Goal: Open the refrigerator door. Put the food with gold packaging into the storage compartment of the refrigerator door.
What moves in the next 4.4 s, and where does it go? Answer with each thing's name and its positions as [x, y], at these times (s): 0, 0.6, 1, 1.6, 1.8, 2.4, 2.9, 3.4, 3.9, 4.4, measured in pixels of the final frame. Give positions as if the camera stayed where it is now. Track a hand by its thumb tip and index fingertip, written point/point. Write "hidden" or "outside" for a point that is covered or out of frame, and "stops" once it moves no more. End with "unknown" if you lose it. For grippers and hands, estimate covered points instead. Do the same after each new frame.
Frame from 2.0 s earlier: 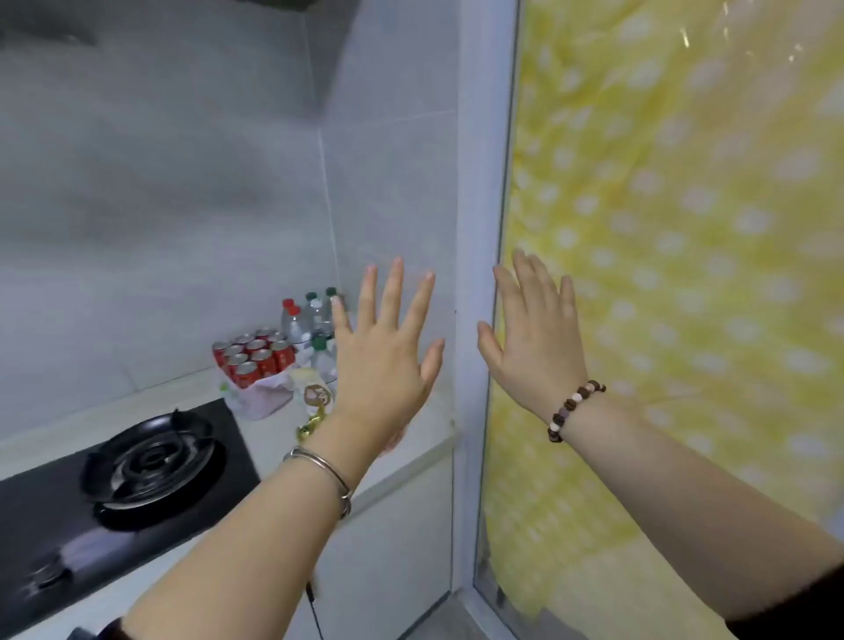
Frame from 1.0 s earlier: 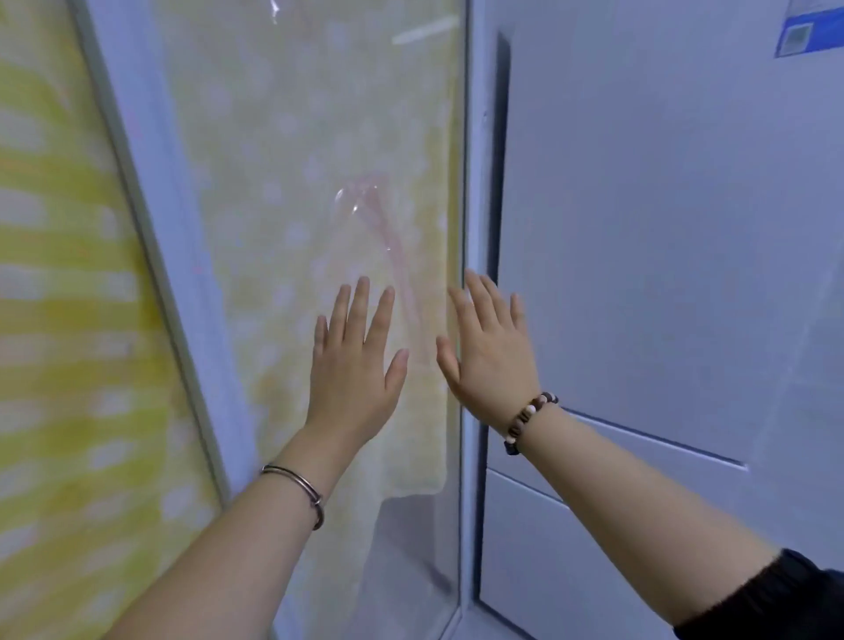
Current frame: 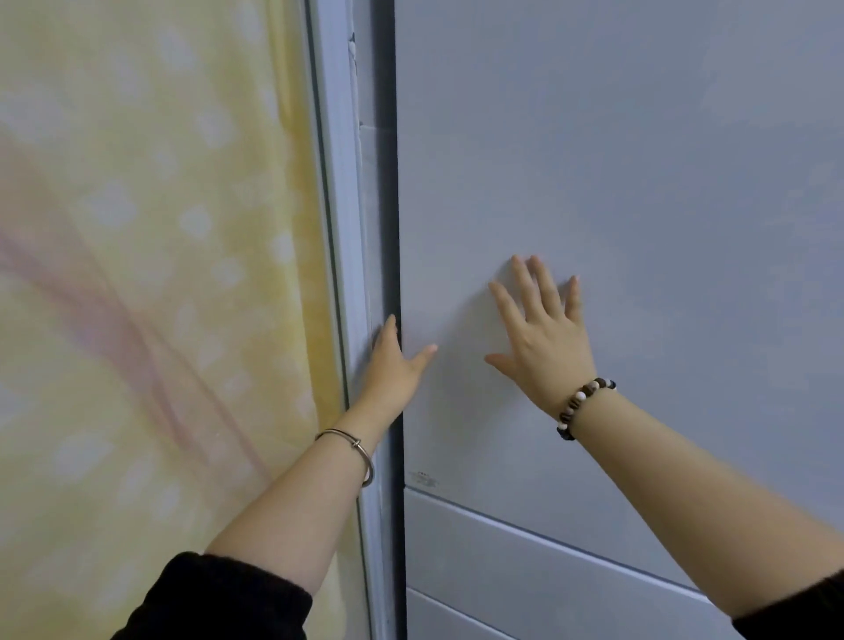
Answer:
white refrigerator door: [620, 251] [613, 254] [615, 254] outside hidden hidden hidden hidden hidden hidden
left hand: [435, 343]/[392, 313] [439, 337]/[416, 332] [413, 376]/[386, 370] outside outside unknown
right hand: [502, 365]/[507, 289] [501, 364]/[500, 283] [494, 397]/[498, 304] outside/[691, 572] unknown

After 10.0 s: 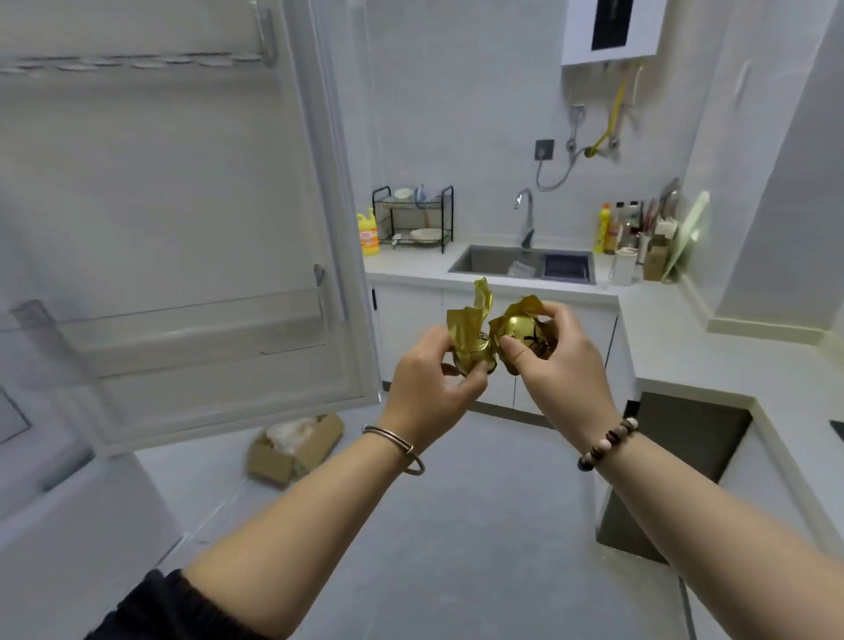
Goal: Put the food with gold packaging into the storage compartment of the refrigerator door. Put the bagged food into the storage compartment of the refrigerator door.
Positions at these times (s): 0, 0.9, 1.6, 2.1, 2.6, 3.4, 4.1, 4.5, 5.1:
gold foil-wrapped food: [468, 335] [183, 248] [188, 322] [188, 325] [212, 322] hidden hidden hidden hidden
gold foil-wrapped food: [524, 331] [222, 234] [248, 304] [259, 314] [263, 316] hidden hidden hidden hidden
left hand: [489, 361]/[479, 348] [211, 264]/[228, 245] [225, 331]/[226, 319] [231, 324]/[217, 321] [250, 244]/[253, 232] [640, 390]/[663, 316] outside unknown
right hand: [500, 336]/[521, 306] [231, 252]/[259, 218] [249, 321]/[280, 304] [246, 321]/[289, 311] [288, 224]/[293, 218] [678, 389]/[746, 354] unknown

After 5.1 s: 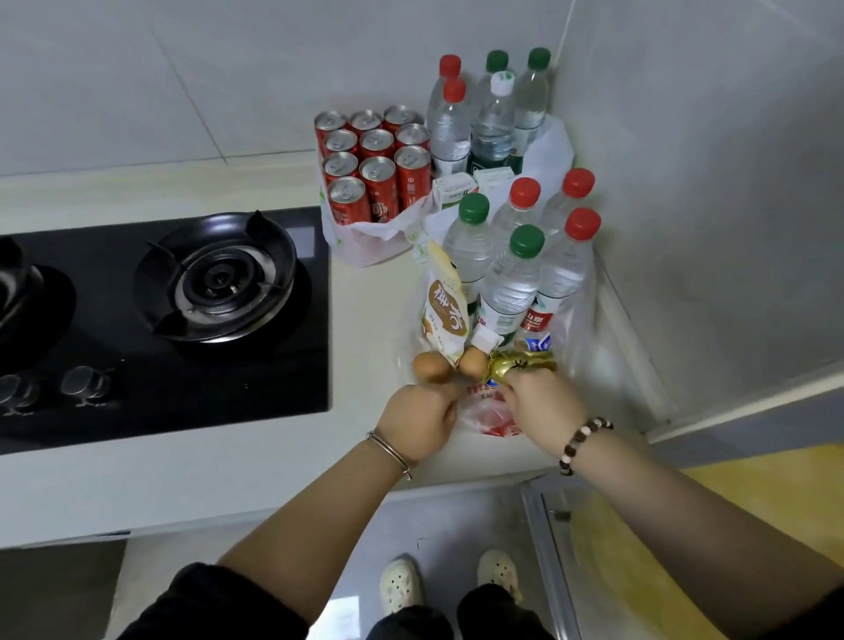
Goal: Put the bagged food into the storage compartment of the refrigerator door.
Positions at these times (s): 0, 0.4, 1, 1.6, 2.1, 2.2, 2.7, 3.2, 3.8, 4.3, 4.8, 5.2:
gold foil-wrapped food: [518, 363] [520, 370] [535, 381] [493, 371] [445, 367] [437, 360] [396, 343] [359, 308] [127, 430] hidden hidden hidden
bag of shredded coconut: [446, 307] [446, 307] [446, 307] [446, 307] [446, 307] [446, 307] [447, 306] [437, 261] [179, 363] hidden hidden hidden
left hand: [456, 398]/[468, 385] [488, 402]/[499, 380] [491, 426]/[507, 387] [493, 401]/[477, 359] [455, 381]/[432, 352] [450, 377]/[429, 343] [421, 366]/[401, 348] [383, 334]/[368, 324] [198, 430]/[148, 418] unknown
right hand: [499, 381]/[507, 388] [518, 388]/[528, 337] [566, 383]/[546, 364] [560, 362]/[561, 351] [513, 363]/[521, 346] [508, 377]/[518, 362] [441, 311]/[457, 305] [469, 261]/[461, 267] [206, 323]/[213, 333] unknown

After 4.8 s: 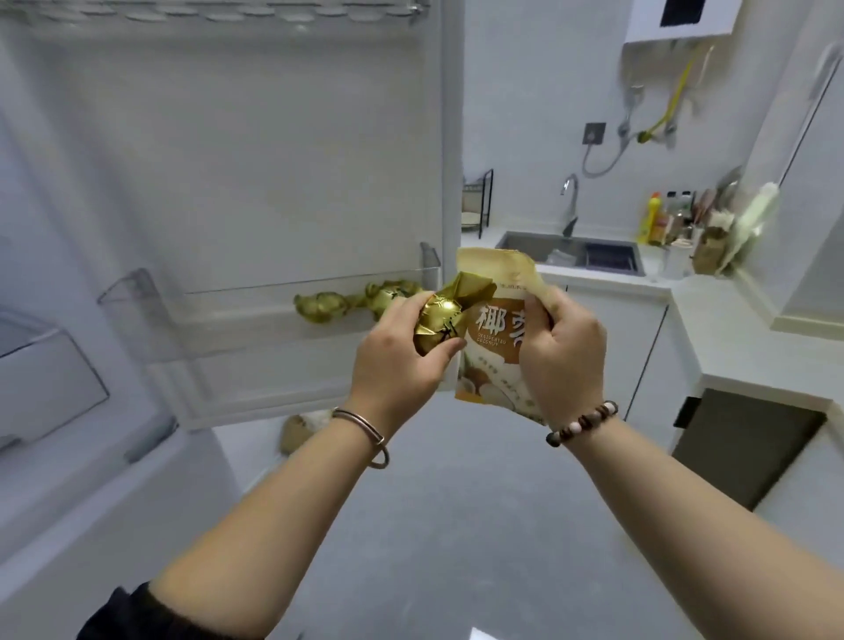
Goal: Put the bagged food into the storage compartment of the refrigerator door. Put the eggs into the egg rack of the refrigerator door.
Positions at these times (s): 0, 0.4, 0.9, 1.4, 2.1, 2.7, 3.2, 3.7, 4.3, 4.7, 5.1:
gold foil-wrapped food: [446, 314] [312, 219] [281, 301] [274, 315] stops
bag of shredded coconut: [501, 333] [393, 251] [365, 210] [262, 185] [163, 276] [178, 285] stops
left hand: [463, 338]/[437, 298] [316, 231]/[310, 224] [286, 303]/[270, 295] [217, 179]/[230, 177] [125, 252]/[121, 259] [179, 227]/[164, 186] [458, 257]/[457, 185] outside outside unknown
right hand: [533, 294]/[515, 307] [422, 208]/[423, 235] [385, 177]/[375, 175] [294, 153]/[277, 151] [180, 234]/[202, 243] [227, 210]/[240, 194] [491, 249]/[530, 201] outside unknown

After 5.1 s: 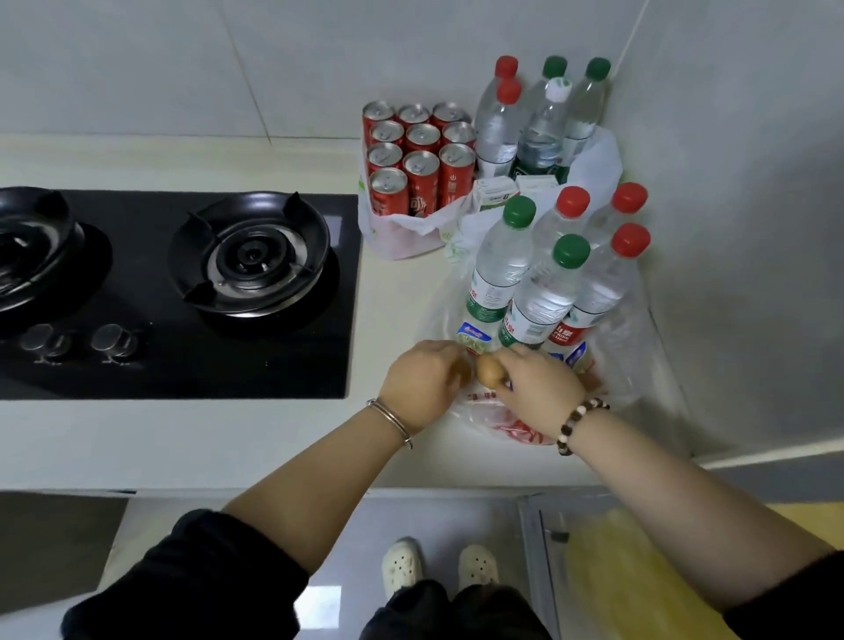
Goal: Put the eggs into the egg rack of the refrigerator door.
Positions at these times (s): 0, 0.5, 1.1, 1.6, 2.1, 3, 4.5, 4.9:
brown egg: [460, 369] [459, 370] [344, 317] outside hidden hidden hidden hidden
brown egg: [491, 371] [449, 351] [392, 324] outside hidden hidden hidden hidden
left hand: [457, 377]/[462, 372] [463, 376]/[463, 358] [366, 334]/[338, 295] outside unknown
right hand: [495, 379]/[495, 364] [489, 373]/[478, 361] [386, 335]/[382, 301] outside unknown

